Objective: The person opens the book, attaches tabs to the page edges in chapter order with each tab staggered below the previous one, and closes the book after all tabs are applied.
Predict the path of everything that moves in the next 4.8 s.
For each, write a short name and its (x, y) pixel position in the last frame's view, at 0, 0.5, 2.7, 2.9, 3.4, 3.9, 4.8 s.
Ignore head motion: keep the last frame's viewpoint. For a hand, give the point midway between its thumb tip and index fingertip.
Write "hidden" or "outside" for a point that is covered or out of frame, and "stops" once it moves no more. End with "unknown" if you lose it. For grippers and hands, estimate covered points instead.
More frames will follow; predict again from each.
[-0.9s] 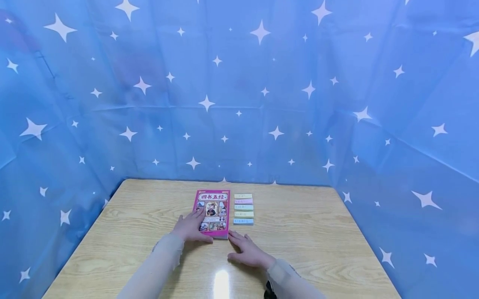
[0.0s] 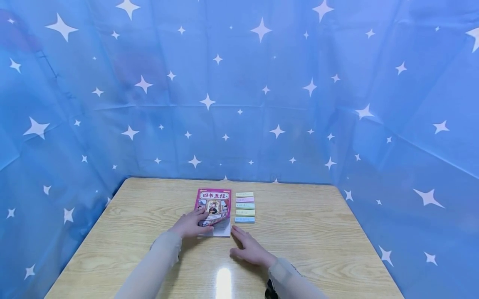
pink illustrated book: (213, 212) (212, 209) (211, 210) (209, 210) (202, 210) (197, 210) hidden
left hand: (216, 222) (213, 219) (203, 214) stops

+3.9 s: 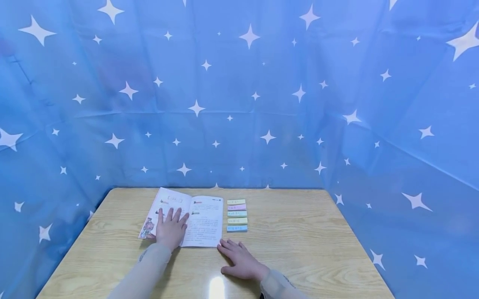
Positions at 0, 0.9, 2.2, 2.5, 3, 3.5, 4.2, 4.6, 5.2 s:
right hand: (224, 258) (221, 259) (202, 248) (198, 252) (196, 251) (188, 251) (189, 247) (188, 239) (190, 228)

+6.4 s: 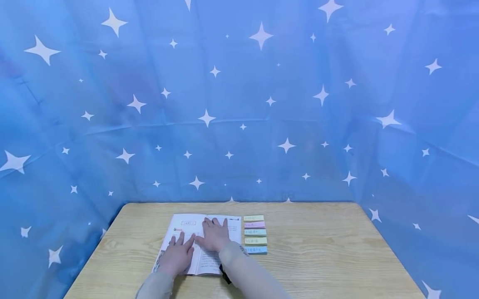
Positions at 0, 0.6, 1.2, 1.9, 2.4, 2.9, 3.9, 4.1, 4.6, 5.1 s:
left hand: (198, 242) (199, 243) (198, 243) (198, 243) (198, 244) (197, 244) (196, 240) (197, 238) (205, 237) (214, 237)
right hand: (205, 230) (206, 231) (202, 250) (196, 270) (198, 285) (219, 285) unknown

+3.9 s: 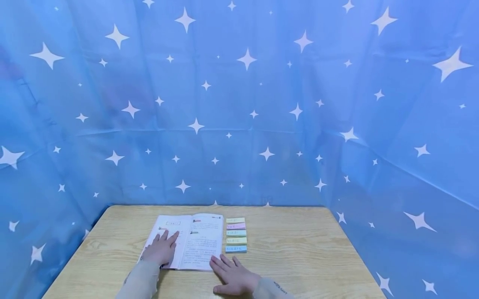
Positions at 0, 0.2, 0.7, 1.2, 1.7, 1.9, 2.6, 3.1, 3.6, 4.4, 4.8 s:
left hand: (181, 239) (182, 237) (190, 236) (199, 236) (198, 240) (198, 241) unknown

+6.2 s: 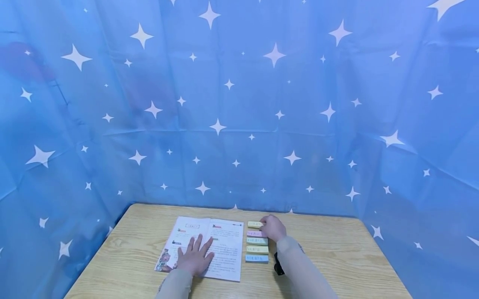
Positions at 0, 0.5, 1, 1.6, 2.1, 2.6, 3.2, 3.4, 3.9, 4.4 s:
yellow sticky tab pad: (257, 224) (259, 223) (257, 220) (260, 225) (259, 230) (259, 231) (263, 233) (262, 236) (260, 242) (259, 245)
right hand: (265, 226) (267, 225) (266, 223) (270, 228) (269, 231) (269, 232) (272, 235) (273, 238) (271, 244) (269, 247)

